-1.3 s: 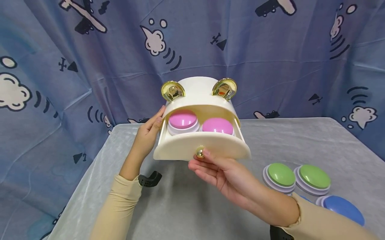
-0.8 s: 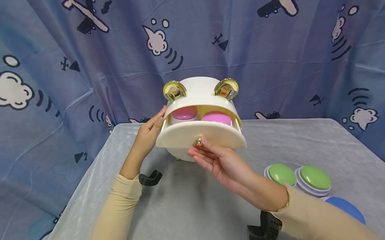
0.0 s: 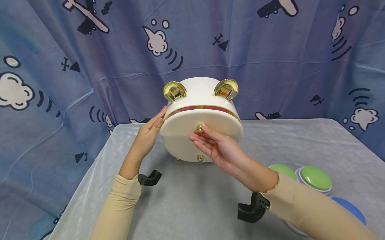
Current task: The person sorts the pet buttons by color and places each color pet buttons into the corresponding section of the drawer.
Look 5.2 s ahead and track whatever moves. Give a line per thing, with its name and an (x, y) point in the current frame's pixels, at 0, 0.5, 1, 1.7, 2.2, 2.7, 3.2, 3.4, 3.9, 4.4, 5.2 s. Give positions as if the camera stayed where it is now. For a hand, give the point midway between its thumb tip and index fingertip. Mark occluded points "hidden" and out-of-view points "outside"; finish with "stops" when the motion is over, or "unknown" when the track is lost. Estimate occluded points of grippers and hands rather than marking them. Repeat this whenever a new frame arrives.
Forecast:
cream rectangular drawer with gold knob: (196, 144) (196, 144) (196, 144) (196, 144) (196, 144) (201, 140) (202, 144) (203, 147) (203, 152) (204, 157) (203, 162)
right hand: (206, 127) (206, 122) (206, 121) (204, 129) (209, 147) (206, 142) (206, 149) (206, 154) (207, 165) (207, 173) (206, 186)

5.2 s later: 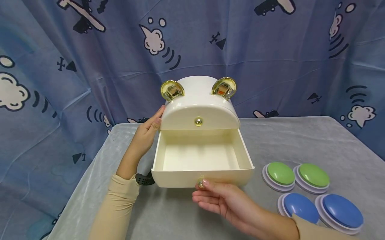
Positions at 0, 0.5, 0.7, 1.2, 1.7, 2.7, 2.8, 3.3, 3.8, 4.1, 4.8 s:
right hand: (205, 185) (205, 192) (205, 193) (216, 202) (281, 151) (293, 151) (293, 152) (289, 159) (286, 165) (285, 169) (283, 172)

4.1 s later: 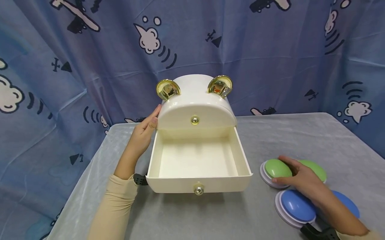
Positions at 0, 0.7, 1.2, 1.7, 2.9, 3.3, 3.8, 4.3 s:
green pet button: (277, 173) (277, 172) (279, 162) (272, 145) (199, 138) (185, 144) (179, 149) (178, 151)
right hand: (282, 166) (280, 169) (285, 158) (277, 140) (204, 136) (190, 141) (184, 145) (183, 148)

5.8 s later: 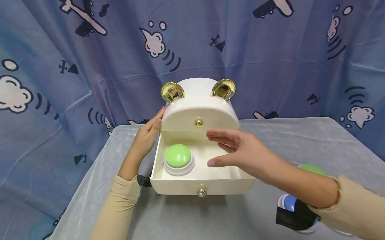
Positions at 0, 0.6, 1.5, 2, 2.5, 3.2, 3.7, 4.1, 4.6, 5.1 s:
green pet button: (312, 170) (312, 170) (312, 170) (312, 170) (312, 170) (313, 176) (312, 176) (308, 169) (293, 155) (270, 140)
right hand: (212, 147) (269, 138) (313, 152) (330, 161) (325, 169) (320, 172) (320, 172) (319, 166) (302, 151) (278, 138)

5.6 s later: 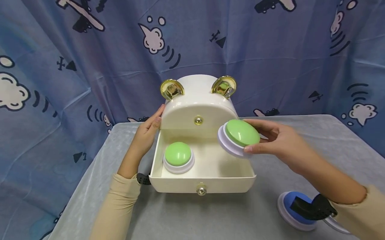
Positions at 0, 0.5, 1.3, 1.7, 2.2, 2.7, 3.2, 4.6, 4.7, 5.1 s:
cream rectangular drawer with gold knob: (202, 163) (202, 163) (202, 163) (202, 163) (202, 163) (202, 163) (202, 163) (202, 161) (202, 160) (203, 155)
green pet button: (239, 137) (219, 143) (209, 153) (208, 155) stops
right hand: (249, 134) (226, 141) (214, 155) (215, 159) (216, 156) (224, 165) (217, 200) (206, 187) (206, 185) (207, 169)

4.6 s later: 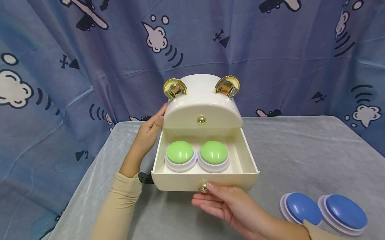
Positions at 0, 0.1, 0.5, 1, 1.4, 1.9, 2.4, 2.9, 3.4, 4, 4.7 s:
cream rectangular drawer with gold knob: (205, 161) (204, 160) (205, 155) (204, 149) (203, 146) (202, 141) (202, 138) stops
right hand: (208, 188) (209, 185) (209, 169) (207, 159) (206, 153) (207, 144) (205, 141) (205, 160) (206, 157) (206, 155) (206, 168)

